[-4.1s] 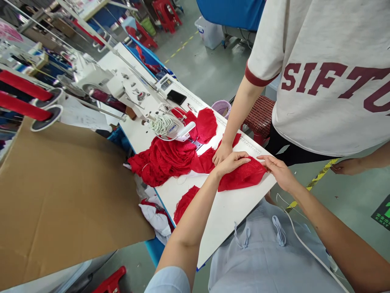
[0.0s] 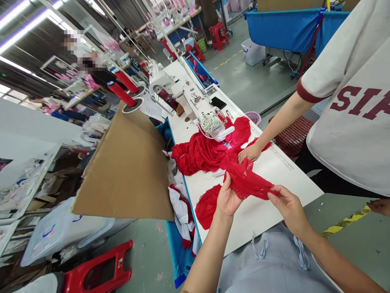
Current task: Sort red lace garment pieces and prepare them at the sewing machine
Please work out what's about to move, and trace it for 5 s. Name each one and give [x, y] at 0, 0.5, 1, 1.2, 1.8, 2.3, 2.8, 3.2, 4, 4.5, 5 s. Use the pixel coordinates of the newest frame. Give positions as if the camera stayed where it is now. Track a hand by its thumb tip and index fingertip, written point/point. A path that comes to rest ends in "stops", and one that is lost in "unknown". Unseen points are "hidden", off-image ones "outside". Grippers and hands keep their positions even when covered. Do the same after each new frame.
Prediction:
long red lace piece: [247, 179] [251, 182] [246, 179] [242, 178] [281, 190] [267, 187] hidden hidden [255, 179] stops
small red mesh piece: hidden hidden hidden hidden hidden [259, 203] [238, 208] [247, 201] [215, 220] [231, 208] [259, 186]
thin rubber band: hidden hidden hidden hidden hidden hidden hidden hidden hidden [215, 211] [248, 211]
left hand: [228, 172]/[240, 164] [228, 175]/[238, 166] [226, 172]/[237, 164] [224, 172]/[236, 164] [241, 177]/[252, 176] [247, 195]/[249, 190] [225, 206]/[235, 201] [216, 192]/[223, 189] [211, 210]/[213, 214] [214, 215]/[218, 212] [243, 209]/[249, 205]
right hand: [267, 195]/[266, 196] [275, 181]/[269, 175] [266, 185]/[267, 180] [259, 195]/[261, 194] [288, 195]/[285, 186] [294, 168]/[284, 162] [238, 204]/[239, 181] [245, 192]/[246, 184] [212, 218]/[218, 211] [227, 198]/[231, 202] [254, 182]/[259, 184]

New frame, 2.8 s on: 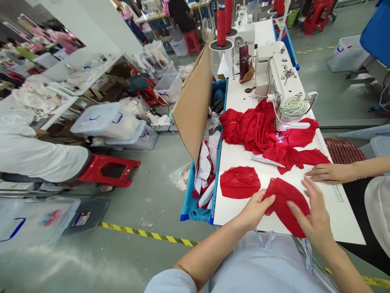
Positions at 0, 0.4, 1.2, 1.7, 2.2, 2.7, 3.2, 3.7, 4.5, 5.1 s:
small red mesh piece: [288, 203] [291, 203] [261, 199] [277, 199] [302, 197] [292, 163] [292, 168] hidden hidden hidden
red and white fabric bundle: [289, 158] [289, 158] [289, 158] [289, 158] [289, 158] [288, 163] [288, 170] [280, 172] [277, 177] [275, 177]
thin rubber band: hidden hidden hidden [254, 191] [273, 209] [272, 206] stops
left hand: [280, 194]/[281, 195] [260, 176]/[266, 177] [261, 189]/[257, 193] [253, 194]/[254, 193] [269, 205]/[274, 205] [278, 184]/[285, 178] [277, 190]/[285, 186] [266, 186]/[270, 188] [270, 181]/[274, 181] [272, 179]/[275, 174]
right hand: [285, 200]/[294, 181] [295, 194]/[296, 188] [265, 197]/[265, 194] [280, 189]/[276, 194] [300, 191]/[300, 194] [298, 165]/[298, 165] [309, 162]/[303, 164] [283, 170]/[281, 161] [281, 188]/[274, 176] [277, 183]/[278, 181]

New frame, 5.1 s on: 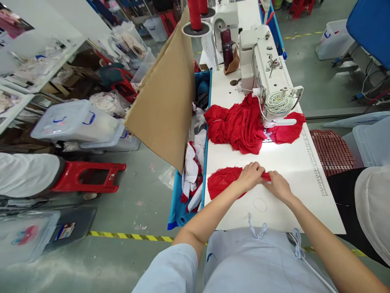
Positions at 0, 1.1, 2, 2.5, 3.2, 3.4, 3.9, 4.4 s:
red and white fabric bundle: [263, 176] [272, 208] [265, 210] [282, 212] [279, 222] [276, 231] [275, 217] [272, 223]
thin rubber band: [260, 205] hidden hidden [259, 204] hidden hidden hidden [276, 209]
left hand: [261, 178]/[263, 173] [269, 203]/[266, 194] [272, 213]/[267, 202] [281, 217]/[279, 203] [260, 208]/[263, 208] [259, 209]/[261, 209] [264, 231]/[269, 215] [258, 220]/[257, 206]
right hand: [265, 180]/[267, 179] [277, 195]/[270, 194] [265, 219]/[262, 194] [286, 219]/[282, 201] [272, 221]/[268, 206] [274, 227]/[269, 216] [269, 211]/[261, 202] [270, 214]/[267, 208]

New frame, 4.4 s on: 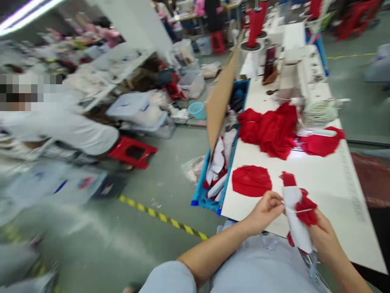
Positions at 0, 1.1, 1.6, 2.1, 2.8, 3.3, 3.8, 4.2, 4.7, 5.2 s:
red and white fabric bundle: [298, 213] [217, 172] [220, 169] stops
oval red lace piece: [251, 181] [251, 181] [256, 184] [300, 218] [301, 205] [298, 209] [292, 206] [290, 207] [292, 203] [299, 201]
left hand: [284, 208]/[280, 202] [217, 181]/[212, 170] [253, 178]/[253, 174] [282, 208]/[290, 191] [282, 187]/[278, 189] [282, 188]/[279, 188] [282, 188]/[279, 188] [280, 187]/[281, 187] [270, 184]/[276, 184] [280, 191]/[280, 182]
right hand: [293, 209]/[289, 207] [266, 210]/[263, 202] [293, 215]/[288, 210] [339, 203]/[306, 197] [322, 212]/[311, 191] [323, 213]/[315, 192] [322, 209]/[313, 191] [319, 208]/[310, 189] [321, 207]/[322, 194] [325, 206]/[336, 198]

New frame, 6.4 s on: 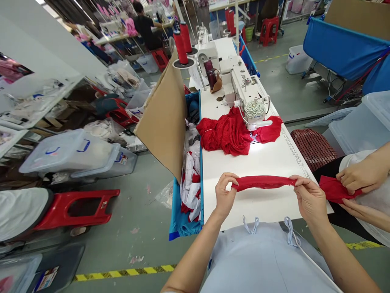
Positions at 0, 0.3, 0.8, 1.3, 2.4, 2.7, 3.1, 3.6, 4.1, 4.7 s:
oval red lace piece: [264, 182] [264, 183] [259, 188] [253, 191] [251, 183] [249, 182] [248, 189] [245, 190] [244, 191] [259, 192]
left hand: [235, 184]/[237, 186] [233, 186]/[237, 188] [243, 183]/[238, 182] [243, 179]/[242, 185] [233, 188]/[236, 191] [231, 188]/[234, 191] [237, 181]/[238, 183] [232, 182]/[232, 187] [238, 187]/[235, 187] [246, 196]/[247, 184]
right hand: [292, 182]/[296, 184] [294, 180]/[299, 185] [289, 180]/[291, 177] [276, 184]/[275, 183] [272, 188]/[273, 190] [272, 190]/[274, 194] [279, 174]/[282, 168] [263, 190]/[260, 183] [251, 205]/[250, 189] [266, 183]/[261, 186]

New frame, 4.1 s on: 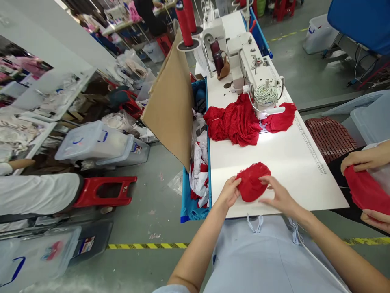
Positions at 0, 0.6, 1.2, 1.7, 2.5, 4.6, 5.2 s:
oval red lace piece: [252, 181] [268, 184] [277, 178] [274, 165] [289, 177] [287, 182] [274, 244]
left hand: [246, 178]/[243, 178] [254, 186]/[256, 175] [258, 160]/[260, 161] [249, 162]/[253, 160] [289, 172]/[283, 176] unknown
right hand: [258, 195]/[258, 180] [276, 175]/[270, 177] [294, 173]/[283, 172] [305, 153]/[292, 153] [303, 162]/[294, 164] [298, 188]/[295, 183] [264, 234]/[266, 238]

